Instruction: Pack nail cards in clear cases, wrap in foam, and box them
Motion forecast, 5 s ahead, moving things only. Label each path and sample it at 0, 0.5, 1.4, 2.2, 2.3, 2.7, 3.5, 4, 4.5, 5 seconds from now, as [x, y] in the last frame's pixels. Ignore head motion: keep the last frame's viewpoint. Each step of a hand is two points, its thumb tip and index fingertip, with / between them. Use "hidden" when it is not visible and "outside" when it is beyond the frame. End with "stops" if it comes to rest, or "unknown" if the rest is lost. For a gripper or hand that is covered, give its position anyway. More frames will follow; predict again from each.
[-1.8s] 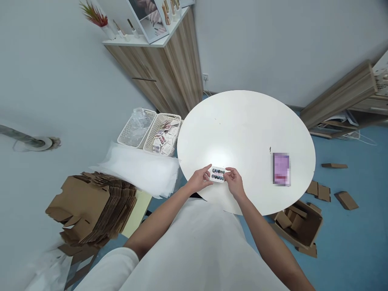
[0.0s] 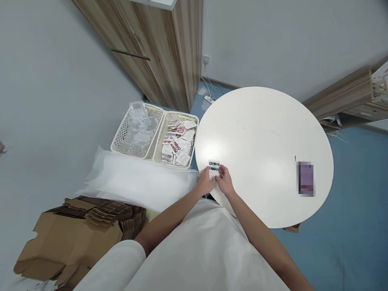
white card of dark press-on nails: [214, 168] [210, 157] stops
clear hinged plastic case: hidden hidden hidden hidden hidden [142, 141] [155, 160] [241, 207] [272, 215] [268, 203]
left hand: [213, 180]/[210, 167] [208, 168]/[206, 157] [210, 178]/[205, 168] [141, 156]/[134, 144] [139, 150]/[131, 138] [140, 146]/[135, 134] [149, 156]/[142, 149] [236, 205]/[228, 187] [273, 215]/[267, 211] [264, 206]/[258, 202]
right hand: [216, 178]/[220, 166] [215, 168]/[217, 155] [222, 177]/[220, 168] [155, 155]/[155, 148] [151, 149]/[150, 143] [147, 142]/[148, 136] [165, 166]/[169, 157] [253, 214]/[252, 205] [284, 218]/[277, 201] [280, 210]/[278, 198]

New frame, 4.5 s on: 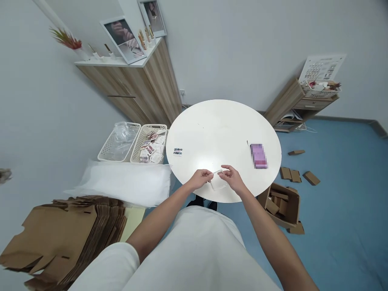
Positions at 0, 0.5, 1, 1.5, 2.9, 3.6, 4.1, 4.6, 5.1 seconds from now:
clear hinged plastic case: [216, 178] [219, 174] [223, 170] [226, 171] [229, 168] [222, 171] [221, 171] [221, 170] [223, 168]
left hand: [215, 177]/[214, 177] [214, 175]/[213, 176] [221, 181]/[220, 163] [224, 180]/[224, 163] [225, 177]/[223, 169] [220, 181]/[217, 174] [217, 181]/[217, 174] [219, 183]/[216, 175] [212, 179]/[212, 172]
right hand: [221, 175]/[221, 168] [224, 175]/[227, 169] [230, 173]/[233, 165] [233, 183]/[230, 164] [237, 160]/[231, 160] [230, 179]/[229, 172] [229, 181]/[227, 177] [231, 181]/[229, 173] [228, 173]/[229, 166]

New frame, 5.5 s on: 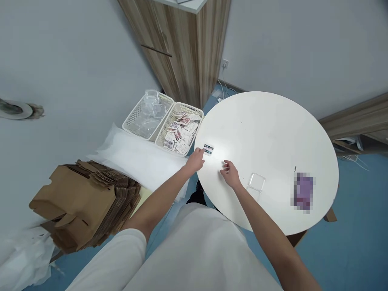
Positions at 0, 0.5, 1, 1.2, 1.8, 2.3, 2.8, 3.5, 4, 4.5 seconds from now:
white card of dark press-on nails: [208, 150] [209, 150] [210, 150] [211, 153] [242, 184] [255, 195] [253, 196] [253, 195] [258, 197] [272, 209]
clear hinged plastic case: [255, 186] [255, 186] [255, 186] [255, 186] [255, 186] [255, 186] [253, 188] [253, 188] [258, 190] [272, 201]
left hand: [204, 162]/[206, 151] [202, 155]/[207, 143] [203, 155]/[209, 144] [205, 158]/[210, 146] [234, 188]/[240, 175] [247, 202]/[251, 189] [245, 201]/[249, 188] [245, 202]/[247, 191] [249, 197]/[248, 189] [265, 207]/[260, 199]
right hand: [222, 171]/[224, 161] [211, 157]/[215, 146] [213, 158]/[215, 148] [214, 160]/[218, 150] [244, 193]/[250, 178] [256, 205]/[259, 191] [256, 205]/[257, 190] [256, 205]/[261, 189] [262, 204]/[264, 192] [287, 200]/[277, 193]

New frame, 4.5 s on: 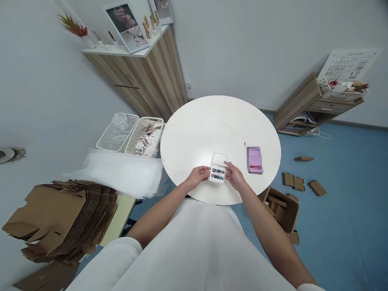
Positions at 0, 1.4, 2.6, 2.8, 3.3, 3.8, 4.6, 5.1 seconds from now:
white card of dark press-on nails: [218, 174] [217, 171] [170, 150] [170, 149] [169, 145] stops
clear hinged plastic case: [218, 168] [217, 171] [170, 150] [170, 149] [169, 145] stops
left hand: [211, 173]/[210, 170] [212, 176]/[212, 177] [166, 153]/[166, 152] [166, 153]/[165, 151] [166, 152]/[164, 148] [154, 169]/[152, 163] [134, 181]/[129, 179] [124, 177]/[125, 178]
right hand: [228, 163]/[223, 162] [221, 174]/[226, 165] [173, 154]/[178, 150] [173, 152]/[178, 149] [173, 149]/[177, 146] [159, 164]/[158, 159] [140, 177]/[136, 171] [129, 176]/[130, 177]

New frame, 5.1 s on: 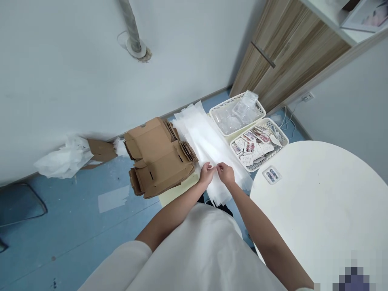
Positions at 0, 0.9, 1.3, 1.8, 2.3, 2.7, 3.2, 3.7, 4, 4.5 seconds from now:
white foam wrapping sheet: [211, 158] [212, 158] [219, 158] [262, 188] [287, 230] stops
left hand: [215, 167]/[210, 163] [215, 173]/[202, 162] [223, 179]/[207, 163] [249, 192]/[247, 183] [280, 222]/[278, 217] [280, 226]/[278, 219] [272, 236]/[281, 230] [275, 232]/[285, 223] [275, 210]/[279, 194] [263, 181]/[264, 168]
right hand: [218, 168]/[216, 168] [233, 159]/[230, 161] [247, 163]/[242, 165] [278, 212]/[282, 204] [307, 265]/[300, 260] [302, 266]/[302, 259] [291, 266]/[292, 256] [298, 261]/[299, 252] [294, 234]/[301, 226] [271, 188]/[278, 181]

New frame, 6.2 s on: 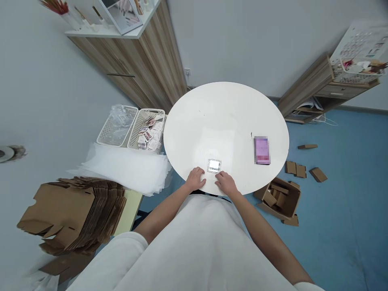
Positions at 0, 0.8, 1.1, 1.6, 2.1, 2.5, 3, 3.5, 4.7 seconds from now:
left hand: [205, 179]/[205, 174] [202, 174]/[203, 175] [202, 168]/[203, 170] [204, 168]/[209, 168] [208, 176]/[211, 170] [211, 176]/[215, 173] [211, 163]/[215, 157] [207, 160]/[210, 161] [211, 173]/[215, 168]
right hand: [217, 182]/[216, 179] [216, 183]/[218, 177] [222, 176]/[222, 178] [222, 174]/[217, 173] [216, 176]/[216, 172] [218, 177]/[218, 175] [221, 163]/[221, 164] [220, 161]/[220, 163] [226, 167]/[230, 165]

